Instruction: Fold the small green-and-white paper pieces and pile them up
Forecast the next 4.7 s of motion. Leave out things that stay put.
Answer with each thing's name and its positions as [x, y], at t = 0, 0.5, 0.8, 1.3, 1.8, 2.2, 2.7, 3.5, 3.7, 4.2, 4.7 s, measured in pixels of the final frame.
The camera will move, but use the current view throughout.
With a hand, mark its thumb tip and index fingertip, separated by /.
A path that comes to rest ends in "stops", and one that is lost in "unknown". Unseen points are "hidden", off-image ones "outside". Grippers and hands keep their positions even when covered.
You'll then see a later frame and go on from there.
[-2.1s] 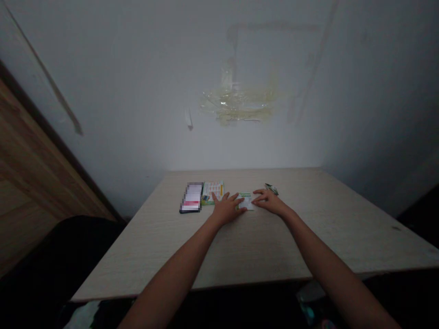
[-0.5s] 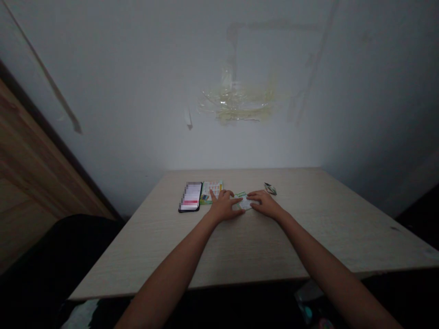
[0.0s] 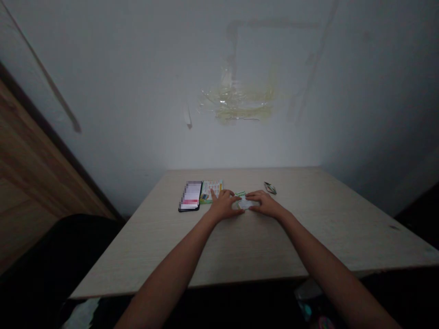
left hand: [244, 212]/[241, 199] [243, 213]/[241, 202] [243, 211]/[241, 202] [242, 202]/[241, 202] [240, 205]/[237, 191] [238, 205]/[238, 196] [241, 208]/[238, 200] [242, 211]/[241, 200] [241, 210]/[240, 201] [240, 203]/[239, 202] [239, 198]/[239, 196]
right hand: [250, 208]/[245, 199] [250, 209]/[245, 200] [250, 207]/[245, 200] [246, 206]/[245, 200] [250, 200]/[246, 190] [256, 199]/[249, 194] [252, 202]/[249, 200] [251, 209]/[246, 200] [251, 209]/[246, 200] [248, 203]/[246, 202] [250, 200]/[250, 201]

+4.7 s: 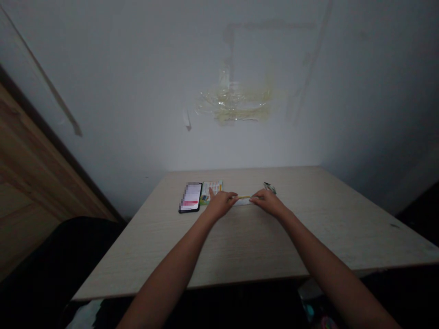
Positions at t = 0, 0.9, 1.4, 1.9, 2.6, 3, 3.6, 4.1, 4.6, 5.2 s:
left hand: [238, 198]/[238, 197] [239, 201]/[240, 198] [240, 203]/[240, 204] [245, 206]/[245, 206] [239, 204]/[240, 203] stops
right hand: [250, 200]/[250, 201] [250, 198]/[246, 197] [247, 202]/[245, 201] [252, 198]/[247, 197] [250, 201]/[242, 195] stops

